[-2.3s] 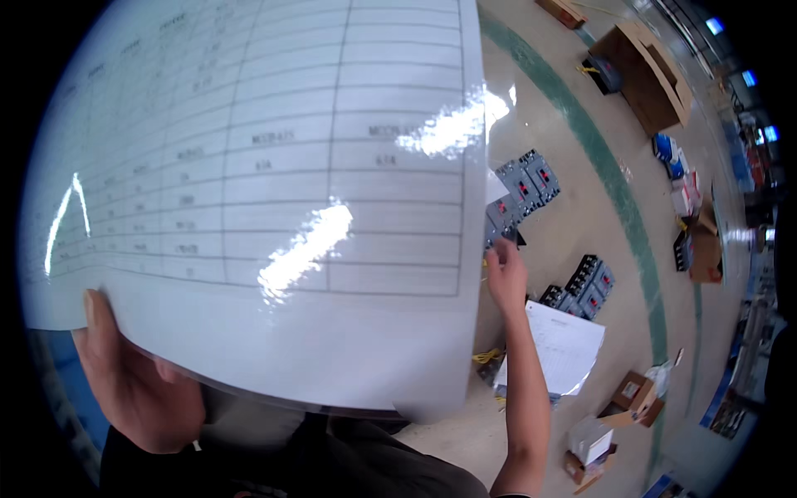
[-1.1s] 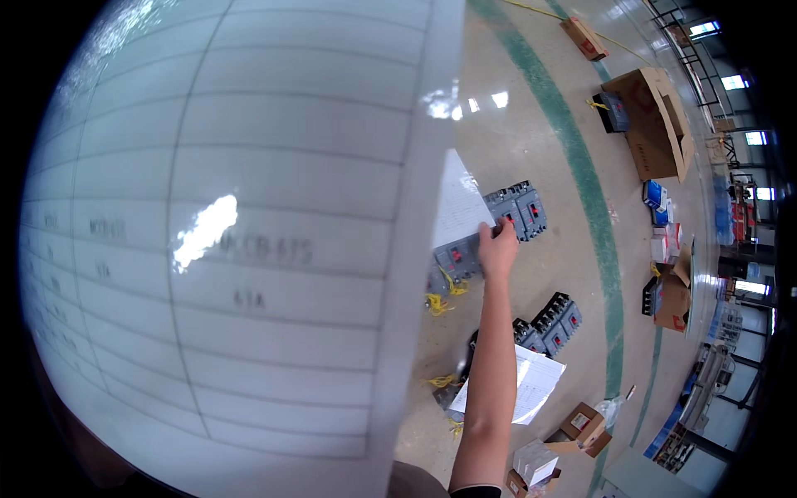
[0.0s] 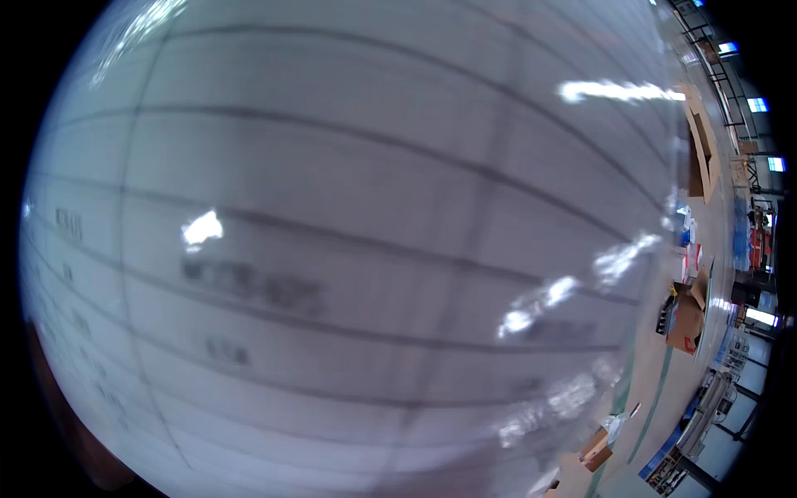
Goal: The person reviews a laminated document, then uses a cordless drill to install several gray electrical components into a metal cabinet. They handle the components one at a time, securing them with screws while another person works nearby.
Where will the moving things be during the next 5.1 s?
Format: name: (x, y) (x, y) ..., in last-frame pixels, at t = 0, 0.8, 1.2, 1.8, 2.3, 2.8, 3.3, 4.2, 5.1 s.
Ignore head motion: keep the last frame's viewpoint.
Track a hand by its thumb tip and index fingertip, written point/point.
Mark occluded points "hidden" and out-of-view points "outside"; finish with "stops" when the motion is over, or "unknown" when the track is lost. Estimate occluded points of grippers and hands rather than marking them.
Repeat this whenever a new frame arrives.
laminated sheet with dense table: (336, 212) (352, 235) (326, 232) (326, 103) (510, 259) (515, 271) (514, 271) (516, 274) (517, 264)
right hand: (520, 232)/(527, 231) (528, 250)/(531, 248) (536, 276)/(538, 275) (442, 314)/(446, 308) (445, 338)/(449, 327) (398, 348)/(397, 344) (355, 348)/(354, 342) stops

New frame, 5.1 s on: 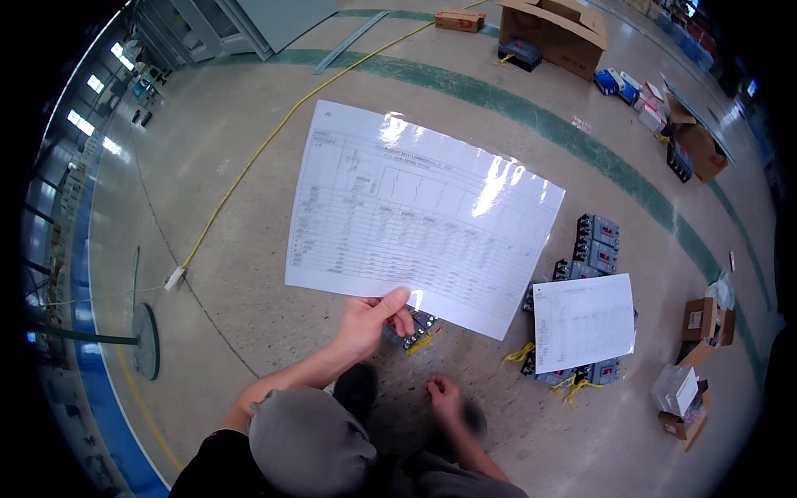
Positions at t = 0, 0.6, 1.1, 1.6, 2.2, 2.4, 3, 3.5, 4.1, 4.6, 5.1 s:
laminated sheet with dense table: (418, 218) (255, 273) (137, 468) (97, 183) (111, 161) (122, 130) (148, 76) (167, 62) (169, 73) (170, 68) (175, 30)
laminated sheet with wiring table: hidden hidden hidden hidden hidden hidden (252, 8) (252, 8) (267, 18) (236, 22) (198, 12)
left hand: (403, 290)/(410, 295) (232, 315)/(240, 330) (127, 485)/(136, 485) (95, 184)/(98, 191) (109, 157)/(109, 164) (122, 132)/(123, 137) (141, 80)/(142, 80) (157, 66)/(156, 68) (158, 74)/(157, 75) (161, 69)/(159, 69) (173, 25)/(174, 26)
right hand: (430, 383)/(427, 381) (513, 480)/(512, 480) (508, 440)/(523, 428) (253, 158)/(261, 162) (196, 22)/(199, 25) (185, 29)/(189, 32) (201, 17)/(204, 19) (219, 4)/(223, 4) (265, 18)/(268, 17) (229, 25)/(228, 27) (188, 14)/(191, 16)

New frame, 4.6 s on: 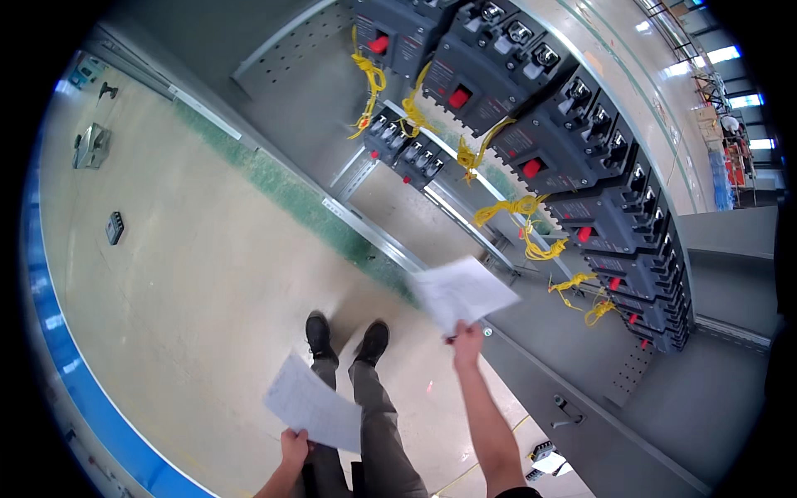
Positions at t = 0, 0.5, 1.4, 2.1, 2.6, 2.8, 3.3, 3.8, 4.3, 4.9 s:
laminated sheet with dense table: (313, 406) (251, 342) (236, 364) (235, 357) (238, 352) (237, 352) (247, 348) (294, 434) (180, 405) (93, 330)
laminated sheet with wiring table: (462, 294) (387, 323) (326, 343) (343, 342) (348, 341) (348, 343) (359, 344) (303, 360) (169, 397) (87, 316)
left hand: (304, 427)/(308, 436) (299, 406)/(310, 410) (269, 403)/(276, 390) (272, 400)/(279, 388) (275, 399)/(283, 389) (276, 400)/(283, 390) (282, 395)/(291, 393) (262, 402)/(266, 389) (173, 416)/(176, 408) (89, 350)/(90, 346)
right hand: (460, 320)/(457, 324) (383, 387)/(383, 375) (373, 392)/(377, 372) (384, 394)/(388, 376) (387, 394)/(391, 374) (385, 395)/(390, 375) (389, 393)/(393, 376) (341, 395)/(347, 376) (290, 367)/(298, 358) (163, 270)/(168, 268)

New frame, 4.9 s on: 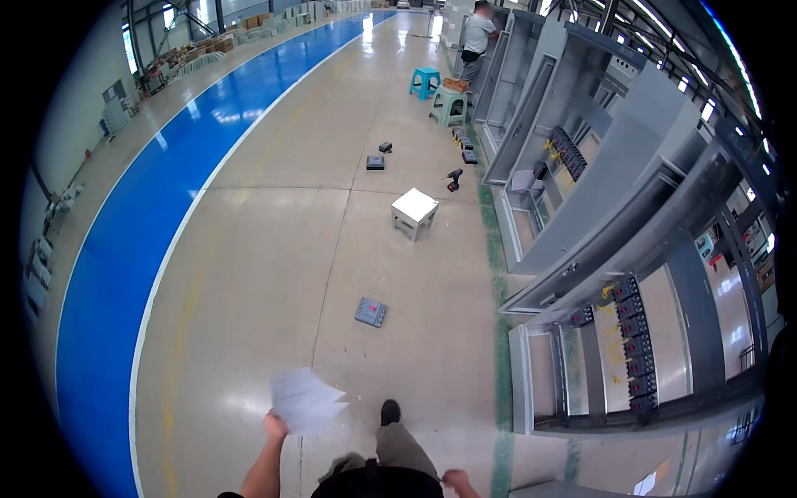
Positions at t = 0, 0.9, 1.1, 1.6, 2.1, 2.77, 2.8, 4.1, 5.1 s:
laminated sheet with dense table: (305, 416) (365, 165) (372, 148) (382, 144) (381, 165) (384, 168) (387, 166) (352, 165) (422, 449)
laminated sheet with wiring table: (306, 393) (375, 143) (384, 136) (391, 135) (395, 160) (395, 165) (397, 164) (369, 182) (471, 473)
blue cordless drill: (453, 179) (453, 179) (453, 179) (453, 179) (453, 179) (453, 179) (453, 179) hidden (294, 456)
left hand: (277, 415)/(276, 409) (346, 154)/(349, 157) (359, 137)/(361, 141) (375, 131)/(373, 135) (383, 155)/(379, 154) (390, 158)/(384, 159) (393, 157)/(387, 158) (378, 175)/(390, 175) (468, 461)/(481, 460)
right hand: (440, 478)/(442, 479) (403, 161)/(400, 169) (394, 144)/(398, 149) (419, 149)/(419, 154) (446, 197)/(448, 203) (452, 188)/(451, 195) (451, 186)/(450, 192) (273, 198)/(270, 194) (287, 445)/(277, 442)

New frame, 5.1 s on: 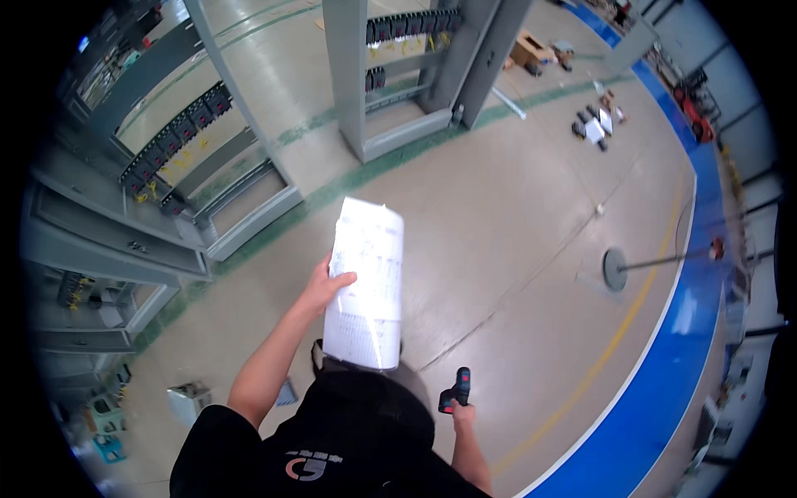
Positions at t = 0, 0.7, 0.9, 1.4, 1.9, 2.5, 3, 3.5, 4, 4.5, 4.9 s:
laminated sheet with dense table: (362, 336) (454, 169) (446, 164) (435, 177) (436, 176) (440, 171) stops
laminated sheet with wiring table: (369, 261) (457, 126) (448, 128) (430, 149) (428, 149) (435, 147) stops
blue cordless drill: (458, 390) (496, 153) (482, 141) (461, 143) (465, 138) (465, 141) (465, 139) (469, 140) (479, 153) stops
small gray circuit breaker: hidden hidden hidden hidden (408, 161) (411, 162) (408, 168) (385, 183) (385, 175) stops
left hand: (355, 275)/(351, 254) (442, 129)/(429, 126) (435, 134)/(422, 133) (421, 159)/(406, 157) (420, 161)/(403, 159) (416, 163)/(404, 157) (410, 165)/(400, 162) (385, 180)/(375, 176) (431, 172)/(430, 167) (442, 171)/(442, 171) (444, 169)/(444, 170)
right hand: (453, 400)/(457, 407) (500, 165)/(508, 170) (486, 150)/(494, 154) (470, 149)/(475, 151) (475, 142)/(476, 137) (462, 153)/(469, 148) (456, 139)/(464, 137) (461, 141)/(466, 139) (472, 153)/(474, 151) (476, 157)/(481, 154) (476, 158)/(479, 155)

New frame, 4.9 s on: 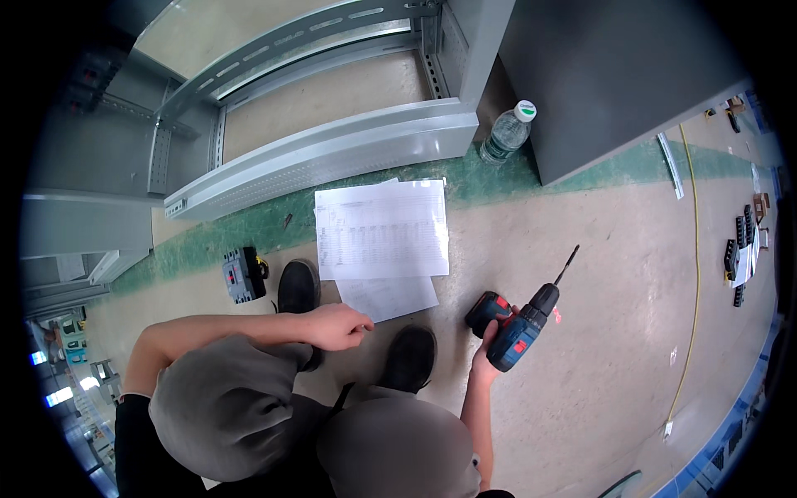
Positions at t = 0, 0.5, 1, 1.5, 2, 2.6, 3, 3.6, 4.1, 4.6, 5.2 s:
blue cordless drill: (514, 329) (505, 330) (643, 288) hidden hidden hidden hidden hidden hidden hidden hidden
left hand: (356, 337)/(367, 330) (374, 326)/(382, 320) (310, 2)/outside unknown
right hand: (492, 322)/(509, 312) (488, 328)/(494, 325) (617, 304)/(623, 272) unknown

